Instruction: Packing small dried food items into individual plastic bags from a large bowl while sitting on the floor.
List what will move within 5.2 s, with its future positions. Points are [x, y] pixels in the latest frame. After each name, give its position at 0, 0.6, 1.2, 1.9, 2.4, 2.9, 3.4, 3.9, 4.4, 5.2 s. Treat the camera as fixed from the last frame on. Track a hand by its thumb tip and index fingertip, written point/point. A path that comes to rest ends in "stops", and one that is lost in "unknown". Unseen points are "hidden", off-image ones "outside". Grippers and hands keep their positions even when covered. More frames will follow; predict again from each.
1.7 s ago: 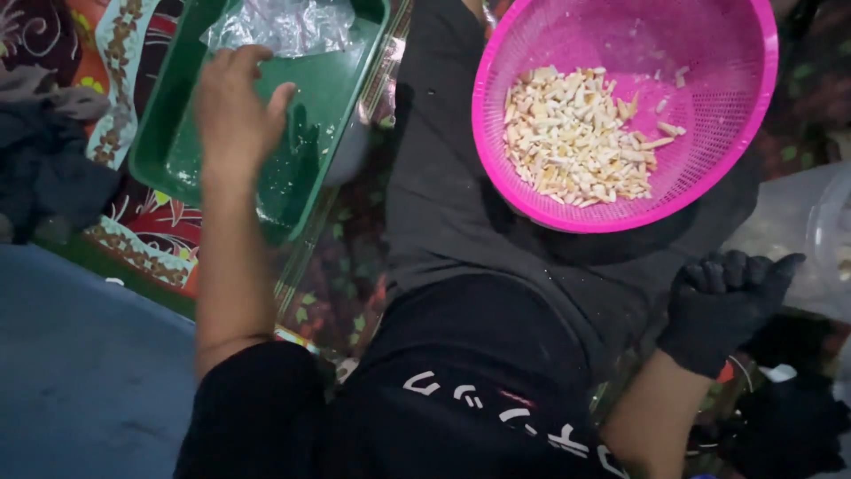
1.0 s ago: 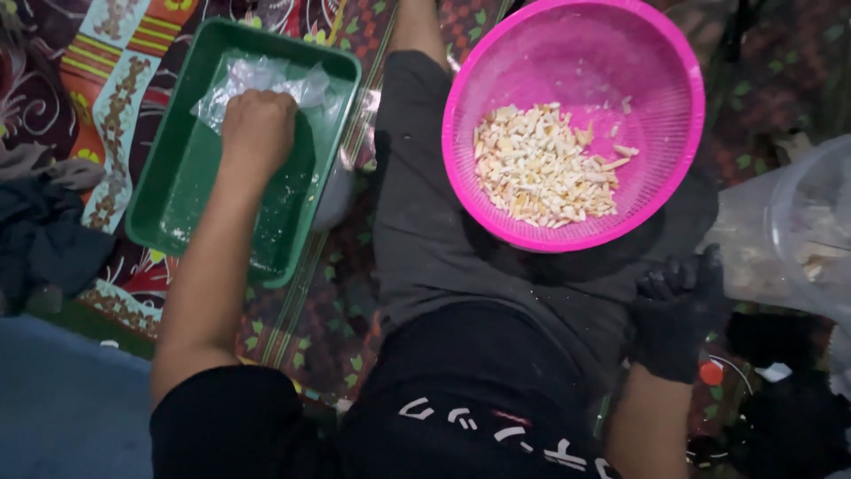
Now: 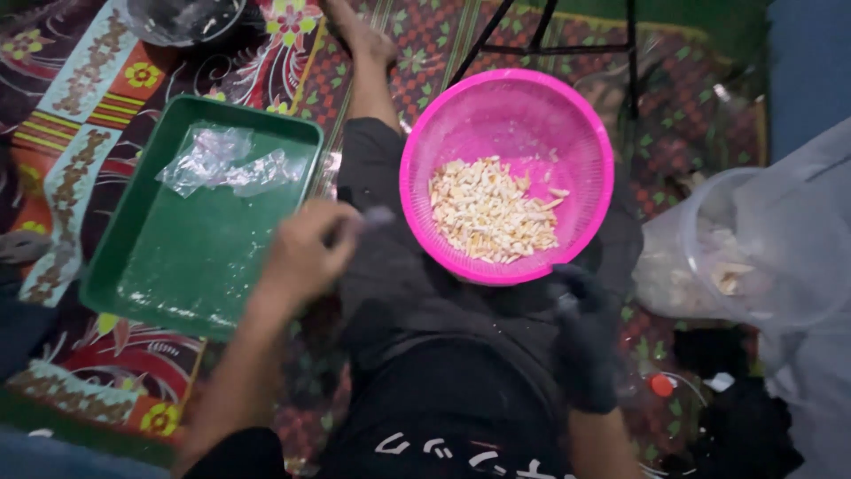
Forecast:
small clear zip bag: [372, 218] [499, 305] [508, 305] [504, 296] [500, 295] [495, 314] [495, 308] [494, 313] [491, 327] [458, 274]
left hand: [353, 229]/[356, 222] [467, 302]/[472, 297] [468, 298]/[472, 290] [483, 310]/[484, 304] [480, 305]/[477, 303] [476, 319]/[488, 312] [480, 308]/[478, 303] [481, 316]/[471, 318] [484, 332]/[469, 328] [446, 283]/[442, 281]
right hand: [555, 302]/[558, 274] [515, 321]/[507, 300] [542, 304]/[535, 290] [501, 324]/[509, 298] [504, 314]/[504, 295] [495, 309]/[501, 295] [489, 328]/[496, 298] [500, 317]/[503, 303] [492, 336]/[496, 323] [483, 267]/[495, 225]

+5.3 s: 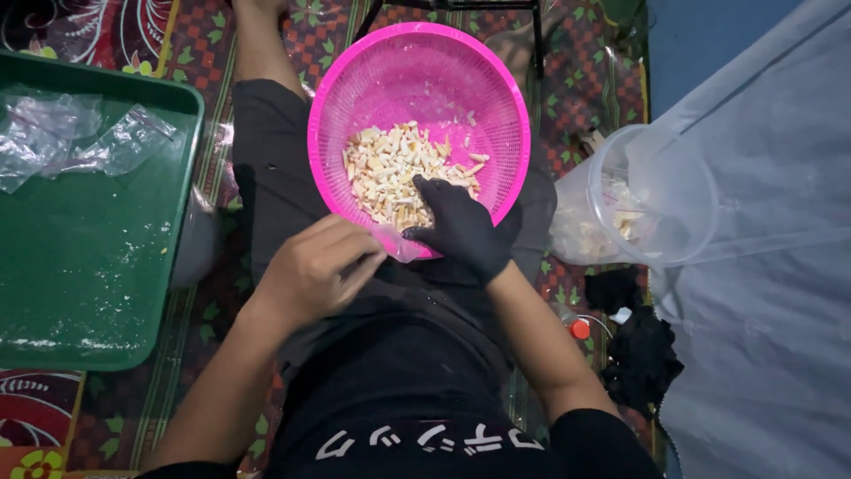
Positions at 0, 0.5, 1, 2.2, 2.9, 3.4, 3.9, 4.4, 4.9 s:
small clear zip bag: [396, 242] [394, 242] [384, 223] [425, 200] [427, 196] [428, 199] [414, 204] [416, 210] [415, 236]
pinch of pale dried food sticks: hidden [426, 214] [434, 204] [443, 186] [432, 190] [428, 189] hidden hidden hidden
left hand: [382, 254]/[379, 252] [378, 253]/[377, 252] [372, 232]/[370, 227] [415, 207]/[409, 204] [416, 209]/[414, 203] [416, 208]/[415, 207] [408, 206]/[399, 205] [413, 209]/[404, 207] [415, 238]/[417, 214]
right hand: [408, 233]/[418, 182] [422, 225]/[422, 194] [429, 214]/[425, 191] [463, 197]/[437, 173] [460, 193]/[430, 165] [435, 196]/[433, 168] [451, 198]/[437, 175] [425, 213]/[428, 198] [424, 238]/[430, 226]

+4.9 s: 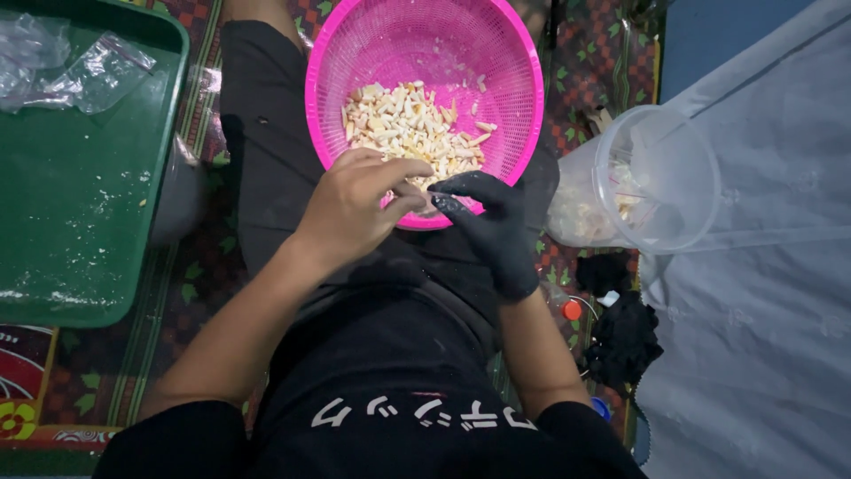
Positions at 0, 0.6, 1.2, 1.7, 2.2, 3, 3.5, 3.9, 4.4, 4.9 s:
small clear zip bag: [420, 200] [418, 212] [622, 217] [636, 208] [645, 203] stops
small clear zip bag: [102, 73] [102, 73] [102, 73] [102, 73] [102, 73] [358, 233] [423, 230] [432, 261] [429, 236] [425, 254]
left hand: [425, 200]/[430, 174] [416, 215]/[410, 213] [366, 212]/[360, 185] [317, 204]/[312, 179] [92, 144]/[77, 107] [335, 226]/[336, 231] [393, 234]/[391, 227] [405, 256]/[407, 252] [386, 233]/[388, 227] [405, 267]/[410, 261]
right hand: [431, 202]/[439, 189] [425, 215]/[431, 203] [658, 200]/[648, 190] [608, 239]/[612, 234] [547, 237]/[547, 228] [417, 267]/[414, 208] [447, 232]/[443, 226] [428, 267]/[419, 244] [456, 244]/[461, 228] [417, 270]/[418, 247]

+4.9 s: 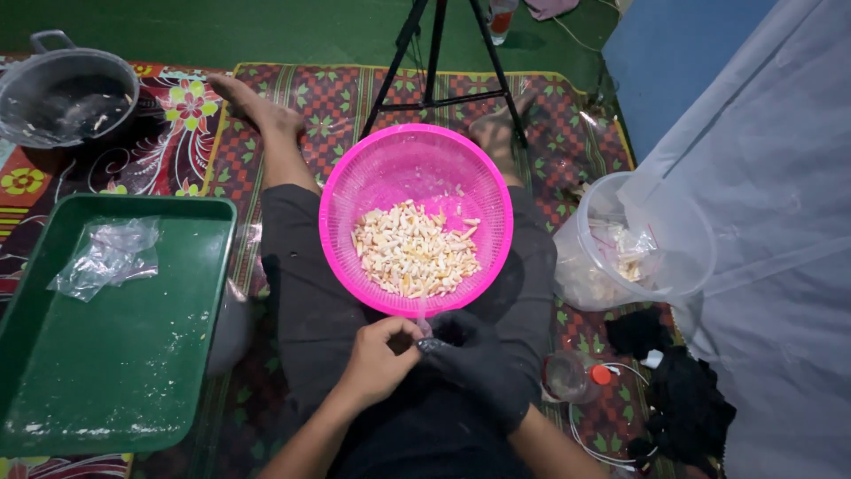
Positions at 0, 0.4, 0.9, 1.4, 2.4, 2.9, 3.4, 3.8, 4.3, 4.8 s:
small clear zip bag: [423, 329] [424, 325] [425, 328] [424, 329] [427, 337] [416, 323] [399, 298] [387, 277] [395, 272] [406, 280]
pinch of pale dried food sticks: hidden hidden hidden hidden hidden hidden hidden [436, 286] [458, 275] [434, 273]
left hand: [418, 349]/[422, 343] [415, 334]/[412, 336] [409, 352]/[418, 336] [413, 333]/[415, 332] [427, 346]/[422, 338] [419, 338]/[415, 332] [405, 314]/[400, 307] [398, 294]/[392, 283] [408, 279]/[401, 281] [417, 283]/[409, 286]
right hand: [430, 350]/[428, 329] [435, 342]/[432, 327] [442, 352]/[434, 329] [434, 348]/[435, 320] [439, 325]/[441, 315] [430, 297]/[442, 252] [436, 304]/[434, 268] [440, 298]/[438, 277] [439, 284]/[439, 259] [442, 278]/[428, 261]

